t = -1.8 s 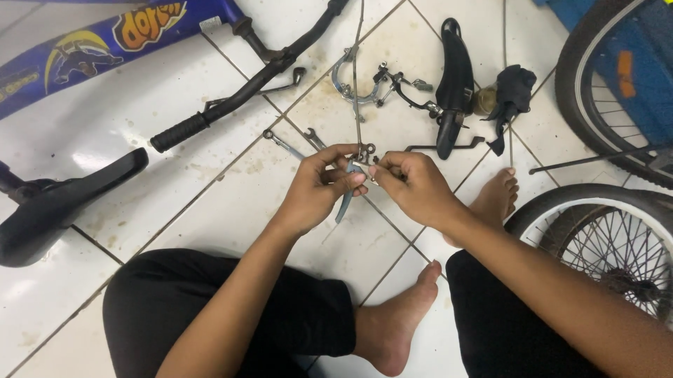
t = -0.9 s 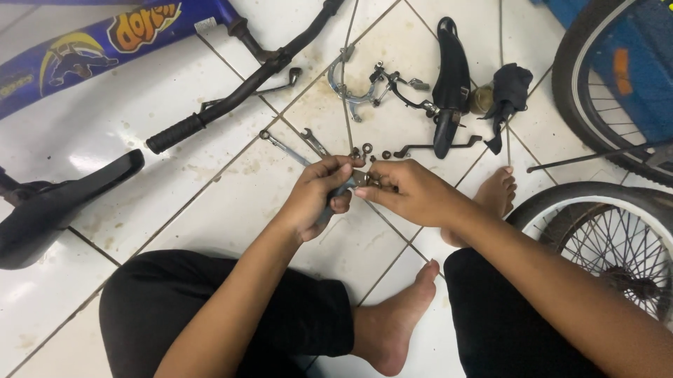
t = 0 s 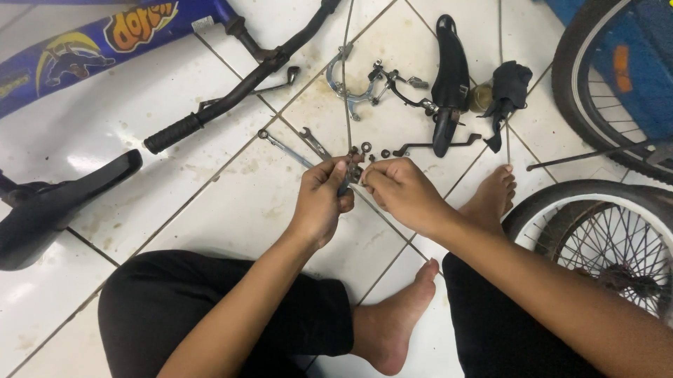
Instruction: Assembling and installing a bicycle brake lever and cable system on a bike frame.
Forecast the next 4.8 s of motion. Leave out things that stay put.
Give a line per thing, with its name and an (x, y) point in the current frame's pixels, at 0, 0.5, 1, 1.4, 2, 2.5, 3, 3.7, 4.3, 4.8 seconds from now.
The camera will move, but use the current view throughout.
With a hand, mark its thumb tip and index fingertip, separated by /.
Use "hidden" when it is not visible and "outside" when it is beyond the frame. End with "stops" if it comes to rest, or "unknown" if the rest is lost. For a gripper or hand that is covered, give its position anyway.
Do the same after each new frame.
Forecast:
blue-grey brake lever with bracket and cable: (347, 178) (344, 178) (341, 175) (342, 175) (342, 174) (349, 167) (344, 159) (355, 168) (349, 162) (346, 158)
small curved metal clamp: (363, 178) (358, 176) (356, 175) (357, 174) (365, 168) (379, 165) (392, 163) (386, 152) (385, 155) (379, 167)
left hand: (343, 163)/(362, 160) (334, 165)/(348, 161) (334, 157)/(357, 154) (338, 158)/(360, 157) (342, 158)/(358, 153) (345, 154)/(355, 145) (339, 152)/(347, 138) (360, 190)/(355, 143) (351, 180)/(343, 156) (352, 176)/(341, 150)
right hand: (371, 180)/(366, 197) (367, 174)/(365, 194) (368, 176)/(364, 197) (370, 175)/(369, 198) (368, 168)/(365, 183) (373, 160)/(371, 174) (392, 155)/(385, 132) (389, 161)/(391, 147) (384, 162)/(384, 146) (382, 174)/(374, 148)

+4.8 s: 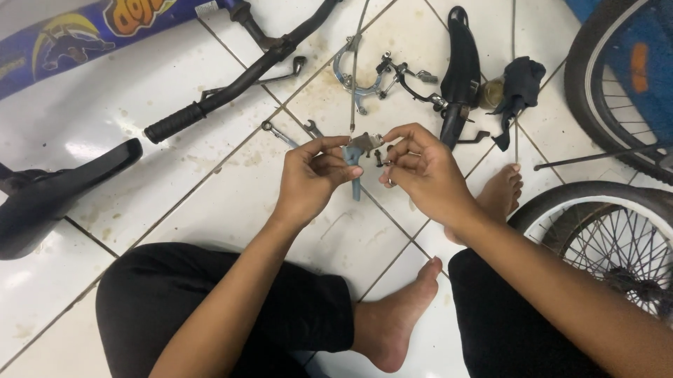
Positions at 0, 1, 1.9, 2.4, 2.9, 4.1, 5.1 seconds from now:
blue-grey brake lever with bracket and cable: (354, 153) (364, 148) (369, 157) (368, 157) (373, 163) (373, 170) (370, 163)
small curved metal clamp: (388, 164) hidden (415, 151) (398, 141) (383, 152) (373, 160) (370, 155)
left hand: (360, 172)/(349, 145) (367, 161)/(354, 135) (361, 157)/(358, 145) (361, 156)/(357, 146) (364, 165)/(364, 151) (365, 166)/(365, 154) (361, 164)/(360, 147)
right hand: (391, 171)/(384, 144) (386, 171)/(373, 162) (418, 138)/(392, 126) (403, 150)/(401, 128) (385, 150)/(378, 138) (382, 161)/(369, 152) (387, 167)/(375, 150)

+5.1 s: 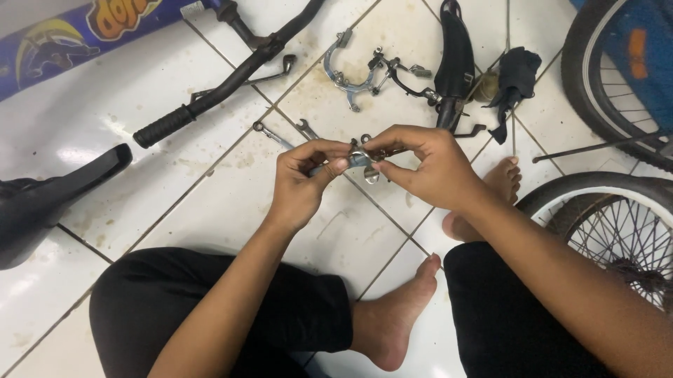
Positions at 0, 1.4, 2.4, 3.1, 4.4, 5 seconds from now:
blue-grey brake lever with bracket and cable: (361, 161) (338, 143) (346, 150) (342, 154) (335, 164) (337, 166)
small curved metal clamp: (360, 152) (361, 148) (376, 151) (369, 131) (345, 170) (352, 167)
left hand: (351, 162)/(350, 144) (324, 139)/(335, 131) (337, 151)/(342, 125) (330, 141)/(340, 160) (334, 142)/(340, 165) (338, 143)/(341, 171)
right hand: (378, 164)/(364, 147) (362, 155)/(363, 146) (373, 152)/(368, 149) (373, 138)/(369, 135) (357, 173)/(353, 178) (361, 164)/(354, 162)

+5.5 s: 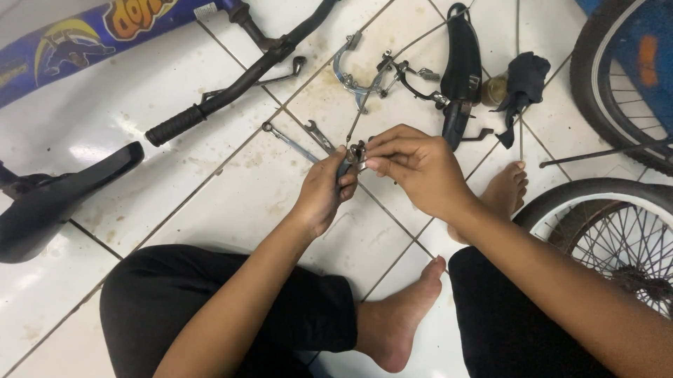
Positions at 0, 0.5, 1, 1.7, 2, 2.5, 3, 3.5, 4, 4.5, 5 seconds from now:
small curved metal clamp: (363, 163) (368, 154) (364, 153) (365, 153) (365, 155) (391, 157) (391, 144) (382, 158) (369, 162) stops
left hand: (343, 144)/(350, 167) (342, 146)/(353, 161) (340, 144)/(358, 149) (337, 145)/(353, 145) (340, 146)/(358, 146) (331, 138)/(347, 143) (336, 142)/(350, 145) (341, 151)/(352, 142) (348, 150)/(353, 142) (353, 155)/(357, 146) (354, 153)/(352, 147)
right hand: (368, 160)/(362, 155) (374, 152)/(375, 145) (370, 158)/(373, 146) (368, 166)/(370, 148) (367, 168)/(376, 139) (385, 167)/(377, 151) (387, 152)/(385, 134) (385, 158)/(383, 146) (369, 172)/(373, 155) (366, 166)/(377, 164) (360, 172)/(377, 162)

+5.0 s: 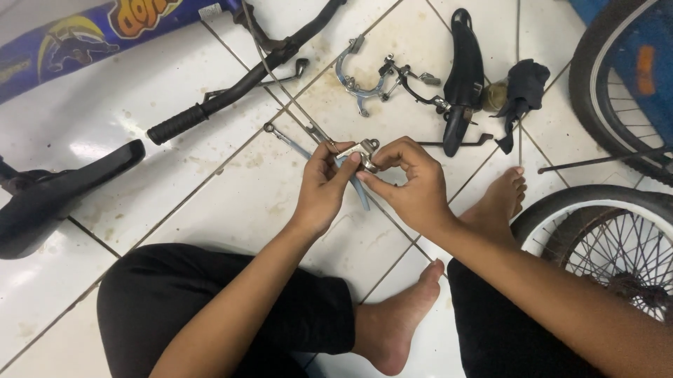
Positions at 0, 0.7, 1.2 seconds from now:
small curved metal clamp: (368, 165) (357, 165) (351, 164)
right hand: (360, 174)/(378, 164) (372, 164)/(378, 155) (357, 185)/(351, 177)

